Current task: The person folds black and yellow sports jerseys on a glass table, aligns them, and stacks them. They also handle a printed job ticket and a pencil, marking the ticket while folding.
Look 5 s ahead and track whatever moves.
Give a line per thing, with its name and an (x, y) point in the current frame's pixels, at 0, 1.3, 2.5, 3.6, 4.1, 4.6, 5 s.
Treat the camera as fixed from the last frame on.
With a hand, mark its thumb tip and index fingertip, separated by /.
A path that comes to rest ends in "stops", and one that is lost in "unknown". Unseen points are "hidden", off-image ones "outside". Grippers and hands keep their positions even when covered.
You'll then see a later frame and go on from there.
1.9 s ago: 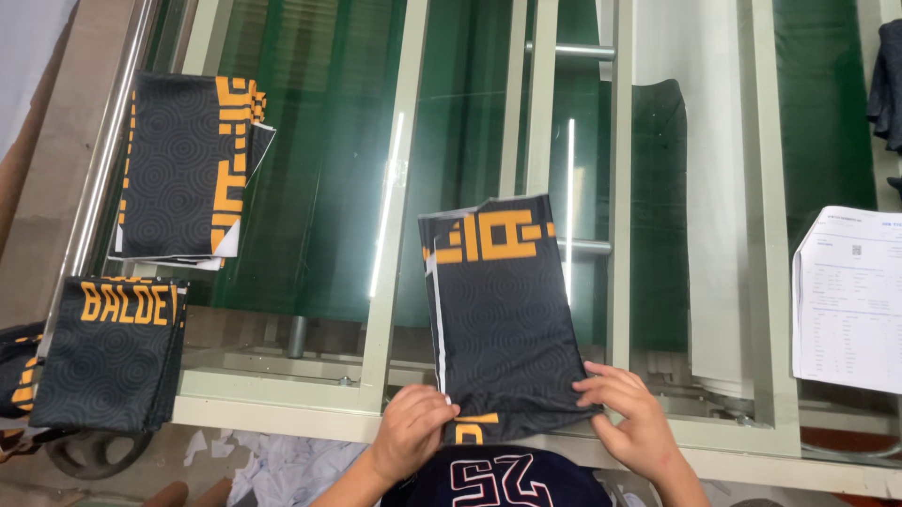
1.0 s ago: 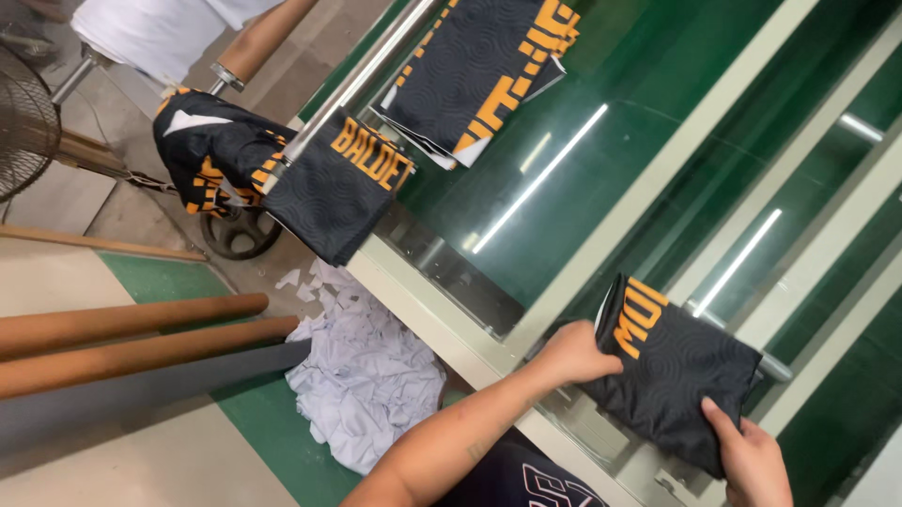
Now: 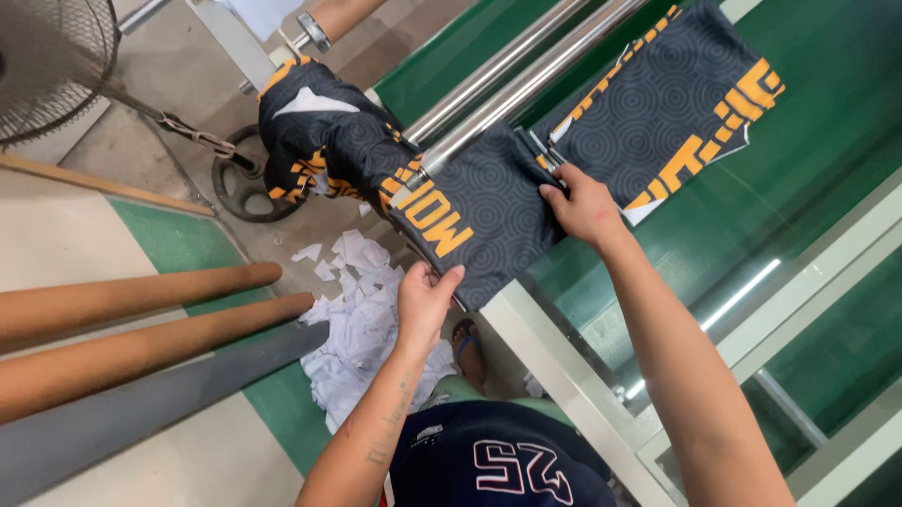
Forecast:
black jersey piece with yellow MOI lettering: (479, 218) (514, 240) stops
left hand: (459, 269)/(452, 271) outside outside outside outside outside (803, 488)/(793, 479)
right hand: (544, 190)/(554, 178) outside outside outside outside outside outside

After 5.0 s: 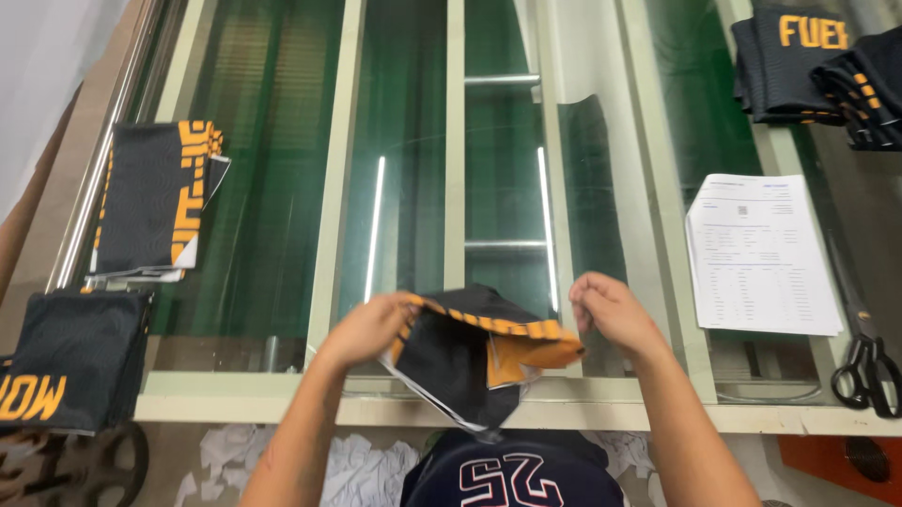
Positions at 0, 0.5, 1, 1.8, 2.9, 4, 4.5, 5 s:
black jersey panel with yellow hem band: (472, 352) (438, 344) (467, 328) (461, 274) (458, 267) (477, 146) (480, 252) (485, 258)
left hand: (414, 308)/(424, 306) (389, 287)/(389, 281) (372, 288)/(368, 301) (562, 296)/(554, 286) (551, 273)/(542, 267) (263, 196)/(278, 195) (379, 381)/(390, 367) (384, 386)/(396, 369)
right hand: (571, 289)/(566, 297) (484, 383)/(481, 347) (578, 256)/(566, 259) (572, 283)/(585, 289) (558, 272)/(563, 241) (724, 176)/(711, 179) (650, 311)/(642, 302) (655, 314)/(646, 303)

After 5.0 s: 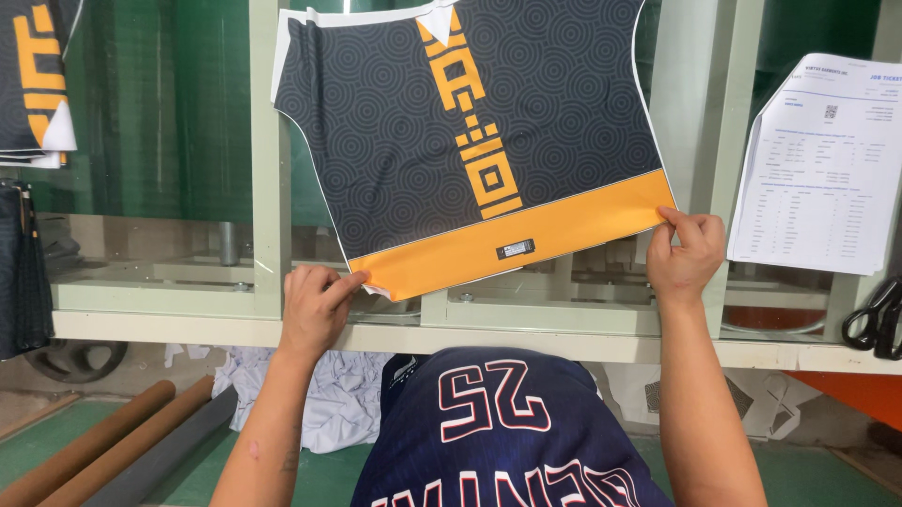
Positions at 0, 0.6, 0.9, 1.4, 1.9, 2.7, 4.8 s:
black jersey panel with yellow hem band: (479, 141) (476, 141) (474, 152) (484, 181) (467, 128) stops
left hand: (353, 292)/(366, 276) (347, 296)/(358, 274) (362, 301)/(353, 272) (361, 318)/(347, 287) (503, 317)/(503, 283) (502, 309)/(503, 277) (462, 293)/(463, 269)
right hand: (671, 224)/(664, 211) (671, 235)/(667, 214) (635, 236)/(656, 223) (656, 264)/(675, 246) (517, 308)/(514, 280) (515, 301)/(508, 272) unknown

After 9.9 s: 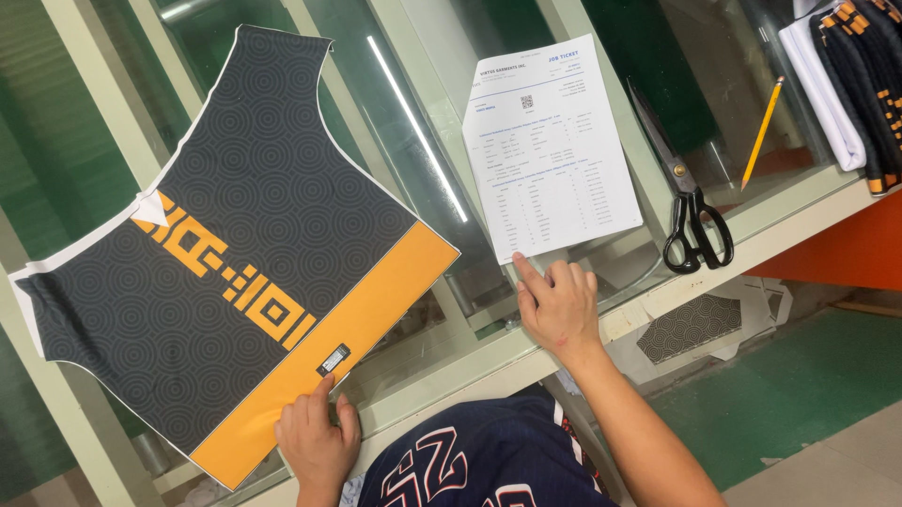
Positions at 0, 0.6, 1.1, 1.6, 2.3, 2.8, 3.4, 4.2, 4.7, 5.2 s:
printed job ticket: (550, 148) (550, 148) (550, 148) (550, 148) (555, 148) (551, 145) (545, 161) (544, 171) (544, 174) (534, 172)
left hand: (342, 400)/(330, 378) (344, 399)/(332, 379) (346, 399)/(334, 376) (347, 393)/(334, 372) (351, 384)/(341, 369) (502, 259)/(477, 243) (513, 280)/(500, 280) (522, 295)/(506, 305) (518, 289)/(504, 298) (540, 280)/(530, 291)
right hand: (521, 286)/(513, 256) (510, 264)/(518, 228) (486, 225)/(499, 181) (560, 269)/(574, 258) (600, 229)/(610, 221) (600, 208)/(622, 184) (609, 217)/(628, 194) (617, 204)/(631, 203) (618, 204)/(632, 196) (640, 202)/(647, 179)

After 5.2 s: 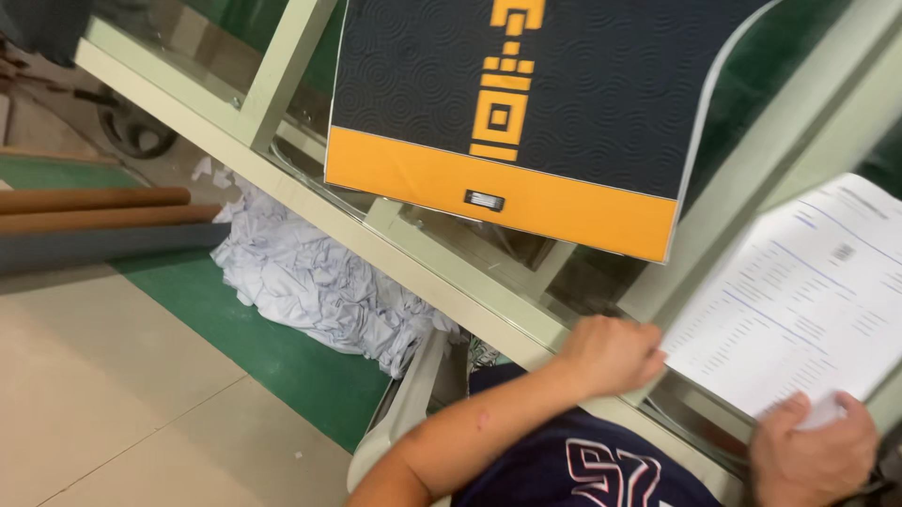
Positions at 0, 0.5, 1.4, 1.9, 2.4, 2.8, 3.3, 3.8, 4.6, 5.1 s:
printed job ticket: (803, 299) (777, 356) (776, 382) (771, 385) (749, 327) (796, 304) (801, 317) (797, 299) stops
left hand: (662, 357)/(639, 351) (678, 379)/(657, 380) (681, 390)/(657, 392) (682, 387)/(655, 391) (678, 375)/(658, 375) (643, 332)/(635, 341) (750, 181)/(754, 204) (692, 72)/(688, 89) (630, 88)/(637, 105) (636, 342)/(652, 330)
right hand: (802, 417)/(839, 414) (833, 453)/(831, 453) (832, 467)/(846, 465) (824, 456)/(849, 451) unknown

